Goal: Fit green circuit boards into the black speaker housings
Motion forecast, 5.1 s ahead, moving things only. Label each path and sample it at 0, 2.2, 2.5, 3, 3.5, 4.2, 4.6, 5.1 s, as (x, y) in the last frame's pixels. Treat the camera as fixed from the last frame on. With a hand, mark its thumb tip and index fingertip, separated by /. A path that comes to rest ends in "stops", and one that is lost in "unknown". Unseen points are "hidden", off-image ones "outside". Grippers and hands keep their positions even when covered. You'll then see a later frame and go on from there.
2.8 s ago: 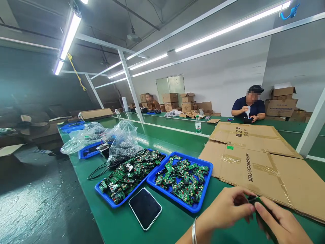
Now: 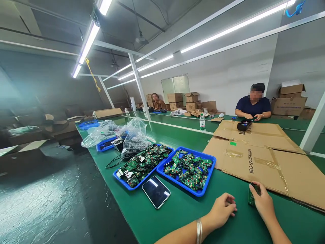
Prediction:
small green circuit board: (253, 195) (245, 184) (241, 183) (228, 171) (225, 170) (234, 170) (229, 190) (208, 206)
black speaker housing: (244, 125) (244, 125) (244, 125) (266, 144) (259, 155) (265, 184) outside outside
right hand: (251, 185)/(252, 184) (242, 179)/(249, 180) (248, 180)/(246, 183) (280, 165)/(274, 164) (256, 164)/(257, 165) (291, 201)/(280, 197) outside (238, 227)/(230, 224)

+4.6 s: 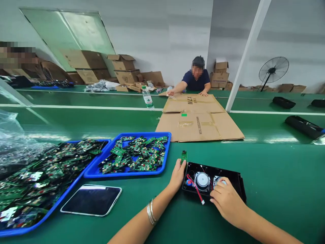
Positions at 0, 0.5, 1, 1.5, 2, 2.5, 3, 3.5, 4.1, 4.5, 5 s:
small green circuit board: (184, 157) (167, 181) (172, 188) (173, 189) (179, 188) (179, 189) (181, 190) (170, 191) (190, 195) (199, 182) (199, 183)
left hand: (187, 160)/(185, 164) (173, 183)/(169, 186) (171, 192)/(170, 186) (175, 195)/(171, 188) (178, 198)/(179, 184) (179, 197)/(180, 189) (178, 202)/(179, 196) (176, 194)/(176, 182) (192, 194)/(191, 188) (203, 186)/(199, 178) (202, 185)/(201, 176)
right hand: (213, 194)/(213, 199) (193, 182)/(186, 184) (189, 176)/(188, 180) (187, 188)/(187, 196) (186, 189)/(186, 199) (186, 190)/(184, 194) (187, 189)/(185, 196) (206, 176)/(200, 175) (213, 175)/(211, 179) (211, 180)/(210, 183) (206, 183)/(208, 191)

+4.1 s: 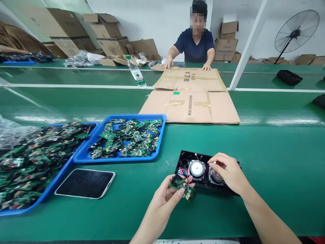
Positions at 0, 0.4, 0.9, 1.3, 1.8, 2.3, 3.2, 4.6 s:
small green circuit board: (183, 186) (194, 173) (194, 173) (195, 171) (196, 173) (189, 169) (195, 169) (193, 169)
left hand: (184, 187)/(185, 178) (198, 178)/(194, 167) (197, 176)/(196, 166) (197, 175)/(199, 165) (196, 176)/(203, 172) (192, 172)/(192, 168) (197, 172)/(196, 167) (197, 171)/(192, 162)
right hand: (210, 164)/(208, 167) (208, 170)/(207, 173) (201, 173)/(203, 180) (201, 173)/(204, 182) (200, 175)/(201, 178) (198, 175)/(196, 165) (204, 173)/(202, 177) (206, 171)/(207, 160)

